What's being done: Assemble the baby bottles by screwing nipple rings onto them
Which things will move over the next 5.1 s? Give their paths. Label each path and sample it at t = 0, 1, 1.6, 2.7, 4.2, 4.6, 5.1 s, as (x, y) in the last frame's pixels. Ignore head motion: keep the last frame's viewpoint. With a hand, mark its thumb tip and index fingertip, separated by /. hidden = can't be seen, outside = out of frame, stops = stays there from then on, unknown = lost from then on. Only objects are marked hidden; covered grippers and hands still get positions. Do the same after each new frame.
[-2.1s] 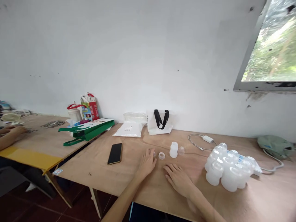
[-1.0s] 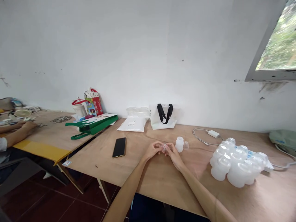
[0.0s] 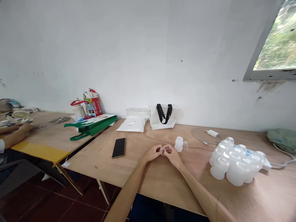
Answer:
clear silicone nipple: (162, 149) (165, 149) (163, 147) (166, 142) (166, 145) (164, 146) (163, 145)
translucent screw ring: (163, 150) (165, 149) (163, 148) (166, 143) (166, 146) (164, 147) (163, 145)
frosted baby bottle body: (179, 144) (179, 144) (179, 144) (179, 143) (174, 143) (175, 138) (175, 138)
left hand: (164, 152)/(159, 153) (164, 153)/(161, 154) (161, 146)/(160, 150) (160, 148)/(161, 145) (165, 149)/(167, 146) (165, 148)/(165, 146) (165, 149)/(163, 144)

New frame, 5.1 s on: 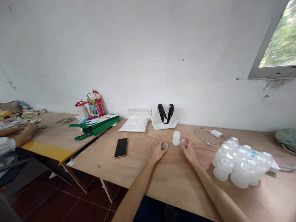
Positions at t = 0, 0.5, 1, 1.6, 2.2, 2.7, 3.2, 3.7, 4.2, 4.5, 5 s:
clear silicone nipple: (165, 145) (166, 144) (170, 145) (182, 141) (185, 139) (180, 142) (172, 145) (173, 146) (174, 145) (174, 145) (171, 145)
translucent screw ring: (165, 146) (166, 144) (170, 146) (181, 141) (183, 139) (177, 142) (170, 145) (170, 146) (171, 145) (171, 144) (169, 145)
frosted baby bottle body: (176, 138) (176, 138) (176, 138) (176, 138) (173, 139) (162, 143) (161, 144) stops
left hand: (167, 149)/(165, 144) (167, 147)/(166, 142) (171, 149)/(172, 142) (167, 148)/(167, 138) (176, 141)/(173, 134) (163, 142)/(161, 140) (162, 141)/(160, 141) (163, 143)/(161, 141) (163, 144)/(161, 141) (165, 147)/(161, 141) (160, 140)/(159, 144)
right hand: (181, 143)/(185, 137) (181, 142)/(182, 135) (173, 145)/(172, 141) (185, 139)/(183, 141) (189, 139)/(190, 140) (182, 141)/(182, 142) (174, 146)/(174, 146) (174, 144)/(174, 149) (174, 144)/(174, 150) (175, 142)/(175, 150) (172, 147)/(170, 145)

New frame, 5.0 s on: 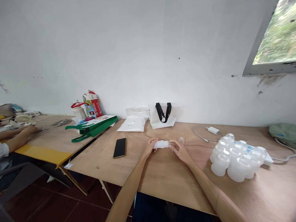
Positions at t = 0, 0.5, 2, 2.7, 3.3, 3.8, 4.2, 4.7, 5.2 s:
clear dome cap: (181, 141) (181, 141) (181, 141) (181, 141) (181, 141) (181, 141) (180, 140) (180, 138) (174, 143)
left hand: (159, 138)/(158, 143) (162, 142)/(160, 141) (164, 144)/(161, 139) (164, 146)/(163, 141) (164, 146)/(163, 141) (164, 145)/(163, 140) (165, 147)/(165, 140) (163, 145)/(163, 140) (165, 147)/(165, 141)
right hand: (170, 146)/(169, 143) (172, 143)/(172, 147) (173, 143)/(172, 140) (172, 144)/(171, 141) (173, 143)/(171, 144) (173, 142)/(174, 142) (176, 140)/(174, 139) (182, 138)/(182, 134) (173, 143)/(174, 140)

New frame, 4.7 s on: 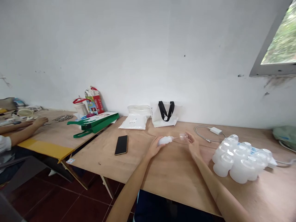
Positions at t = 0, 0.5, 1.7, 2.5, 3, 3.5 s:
frosted baby bottle body: (164, 141) (166, 143) (170, 145) stops
clear dome cap: (183, 137) (176, 141) (170, 135) stops
left hand: (165, 144)/(165, 138) (167, 146)/(167, 140) (172, 152)/(171, 147) (161, 145)/(163, 142) stops
right hand: (184, 137)/(184, 133) (176, 142)/(176, 139) (168, 148)/(169, 139) (178, 148)/(172, 145) stops

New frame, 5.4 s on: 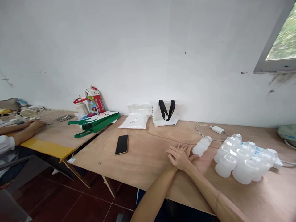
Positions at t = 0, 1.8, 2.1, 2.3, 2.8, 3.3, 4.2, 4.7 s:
right hand: (169, 154)/(165, 155) (177, 148)/(172, 150) (177, 148)/(172, 149) (177, 148)/(172, 149) (177, 146)/(173, 147) (175, 149)/(170, 145) (172, 147)/(169, 142) (171, 147)/(168, 141)

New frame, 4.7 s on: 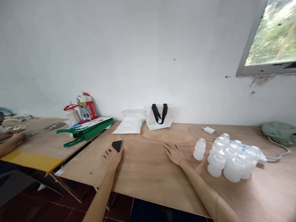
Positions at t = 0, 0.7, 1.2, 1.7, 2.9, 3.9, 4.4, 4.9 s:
black smartphone: (115, 149) (124, 142) (132, 138) (131, 139) (129, 140) (128, 146) stops
left hand: (121, 148)/(110, 147) (129, 143)/(119, 137) (137, 138)/(125, 132) (136, 138)/(125, 132) (134, 140)/(124, 136) (169, 147)/(168, 154) (169, 148)/(169, 155) (171, 149)/(170, 156)
right hand: (166, 150)/(163, 145) (166, 150)/(164, 145) (166, 150)/(164, 145) (166, 150)/(164, 145) (166, 150)/(164, 145) (171, 151)/(165, 146) stops

